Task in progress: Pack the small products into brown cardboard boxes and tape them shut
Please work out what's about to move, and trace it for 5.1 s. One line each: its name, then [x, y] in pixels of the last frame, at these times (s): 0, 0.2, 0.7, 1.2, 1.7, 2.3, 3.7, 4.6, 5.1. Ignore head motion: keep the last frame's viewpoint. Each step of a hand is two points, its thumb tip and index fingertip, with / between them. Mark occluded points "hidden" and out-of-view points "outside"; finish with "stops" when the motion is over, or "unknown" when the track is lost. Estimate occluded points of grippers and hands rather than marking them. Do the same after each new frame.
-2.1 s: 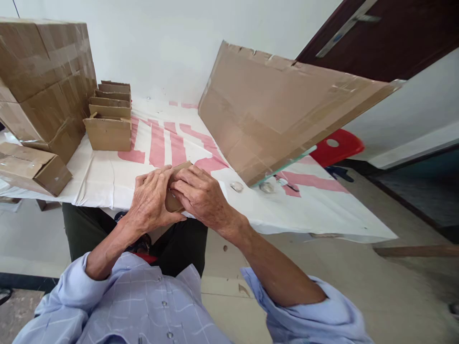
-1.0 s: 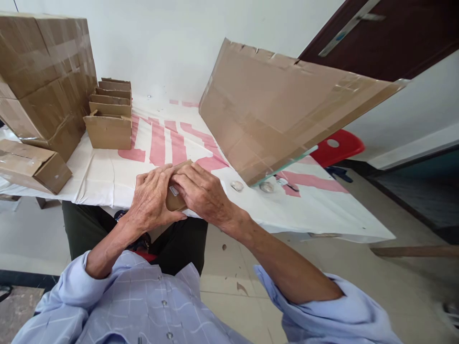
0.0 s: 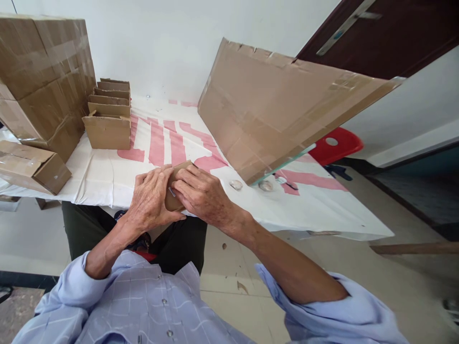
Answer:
small brown cardboard box with torn flaps: [174, 188] [174, 188] [173, 187] [174, 188] [173, 189] [174, 188] [145, 181] [128, 183] [128, 184]
tiny white sticker: [171, 192] [172, 192] [171, 189] [173, 192] [172, 192] [172, 190] [229, 165] [209, 170] [206, 171]
left hand: [179, 211]/[178, 170] [180, 212]/[179, 170] [180, 210]/[178, 170] [181, 212]/[180, 171] [182, 211]/[178, 171] [181, 211]/[178, 172] [131, 199]/[116, 161] [119, 206]/[109, 170] [118, 208]/[108, 173]
right hand: [176, 185]/[172, 189] [174, 184]/[169, 188] [176, 186]/[174, 192] [177, 182]/[172, 186] [177, 181]/[171, 185] [175, 184]/[173, 190] [228, 163]/[227, 170] [208, 171]/[207, 174] [206, 173]/[205, 172]

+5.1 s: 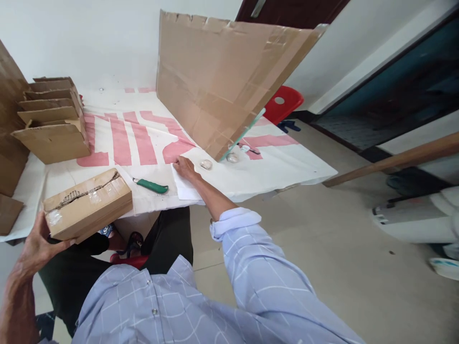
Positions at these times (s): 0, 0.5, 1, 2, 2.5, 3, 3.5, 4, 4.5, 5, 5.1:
small brown cardboard box with torn flaps: [89, 205] [98, 207] [101, 208] [104, 202] [105, 208] [107, 214] [106, 215] [111, 212] [104, 203] [83, 178] [87, 177]
strip of clear tape: hidden hidden hidden hidden hidden hidden hidden [98, 197] [114, 170] [158, 188] [165, 189]
left hand: [81, 238]/[61, 200] [72, 243]/[48, 219] [73, 241]/[59, 214] [84, 233]/[66, 199] [85, 236]/[74, 207] [85, 250]/[77, 217] [84, 250]/[78, 218] [84, 246]/[79, 215] [76, 230]/[67, 202] [75, 188]/[65, 174] [111, 181]/[105, 170]
right hand: [175, 165]/[174, 164] [175, 165]/[172, 168] [138, 183]/[142, 182] [99, 211]/[98, 202] [109, 193]/[104, 189] [117, 195]/[112, 199] [108, 207]/[109, 210] [100, 192]/[106, 200] [112, 159]/[120, 164] [162, 186]/[160, 186] [169, 190]/[166, 190]

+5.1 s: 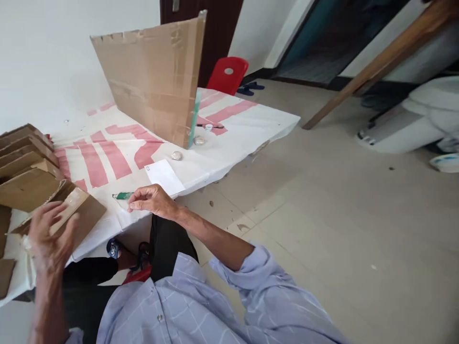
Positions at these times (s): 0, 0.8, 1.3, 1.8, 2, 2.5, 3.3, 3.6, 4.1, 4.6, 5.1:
crumpled ball of clear tape: [176, 155] [180, 153] [193, 162] [174, 167] [163, 175] [148, 214] [135, 246] [135, 246] [134, 248] [136, 254] [133, 270]
strip of clear tape: [126, 206] [192, 198] [201, 174] [198, 175] [191, 191] [163, 224] [135, 233] [134, 234] [132, 236] [134, 240] [132, 248]
left hand: [77, 217]/[69, 209] [180, 152]/[178, 152] [200, 164]/[192, 159] [179, 172]/[172, 162] [166, 178]/[158, 169] [150, 224]/[147, 205] [131, 258]/[128, 236] [129, 254]/[133, 240] [130, 252]/[135, 248] [131, 260]/[135, 256] [121, 284]/[126, 277]
right hand: [128, 208]/[130, 206] [192, 193]/[190, 195] [203, 173]/[200, 177] [199, 176]/[197, 181] [189, 184]/[191, 190] [158, 218]/[165, 220] [144, 233]/[140, 237] [141, 233]/[140, 240] [137, 239]/[142, 238] [145, 242]/[142, 243] [137, 245]/[130, 238]

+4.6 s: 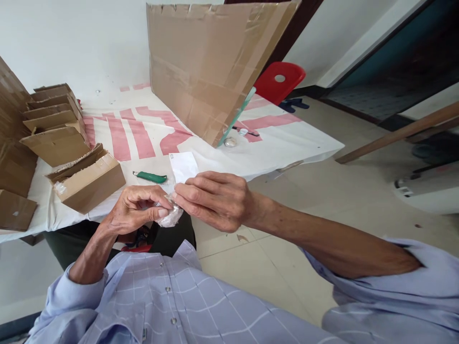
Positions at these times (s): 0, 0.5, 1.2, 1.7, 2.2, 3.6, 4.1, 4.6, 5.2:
crumpled ball of clear tape: [169, 214] [168, 225] [156, 190] [150, 184] [144, 177] [151, 176] [185, 162] [209, 157] [202, 160]
left hand: [173, 213]/[171, 214] [166, 228]/[166, 226] [157, 190]/[156, 186] [155, 182]/[157, 173] [141, 169]/[140, 166] [155, 175]/[152, 172] [161, 189]/[153, 172] [69, 202]/[49, 191] [80, 202]/[73, 182]
right hand: [182, 205]/[176, 207] [176, 205]/[169, 198] [161, 188]/[164, 201] [152, 186]/[160, 198] [146, 179]/[149, 195] [158, 175]/[153, 184] [187, 159]/[185, 169] [209, 152]/[205, 152] [125, 181]/[122, 164]

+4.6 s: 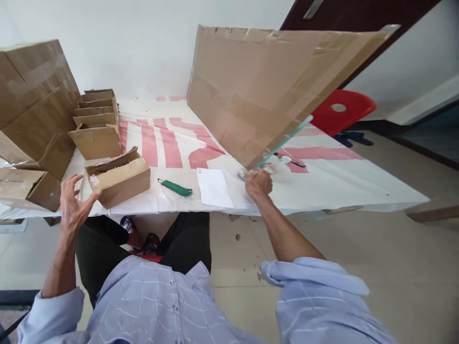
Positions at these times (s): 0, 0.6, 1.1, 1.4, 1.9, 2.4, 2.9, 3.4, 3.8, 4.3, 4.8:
small brown cardboard box with torn flaps: [119, 180] [121, 180] [120, 188] [121, 193] [122, 188] [126, 191] stops
colorful printed pouch: hidden hidden [115, 194] [115, 194] [115, 194] [121, 195] [117, 188] [105, 174] [101, 123] [124, 138] [124, 139]
left hand: [100, 192]/[86, 177] [108, 193]/[105, 173] [93, 188]/[104, 179] [111, 205]/[105, 180] [112, 196]/[104, 179] [116, 201]/[108, 182] [116, 198]/[107, 175] [110, 178]/[110, 157] [88, 116]/[92, 121] [115, 133]/[114, 140] [114, 132]/[115, 137]
right hand: [244, 170]/[239, 170] [153, 183]/[153, 166] [150, 200]/[149, 206] [140, 216]/[147, 214] [130, 194]/[130, 194] [141, 199]/[138, 195] [139, 185]/[138, 185] unknown

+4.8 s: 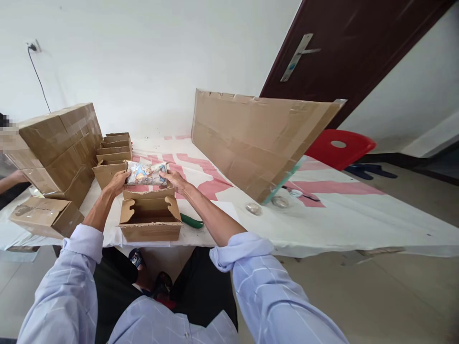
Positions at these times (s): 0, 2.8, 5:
small brown cardboard box with torn flaps: [151, 217] [117, 183] [124, 168]
left hand: [136, 167]/[136, 170] [126, 193]/[125, 200] unknown
right hand: [154, 170]/[159, 174] [186, 225]/[185, 218] [187, 226]/[185, 218]

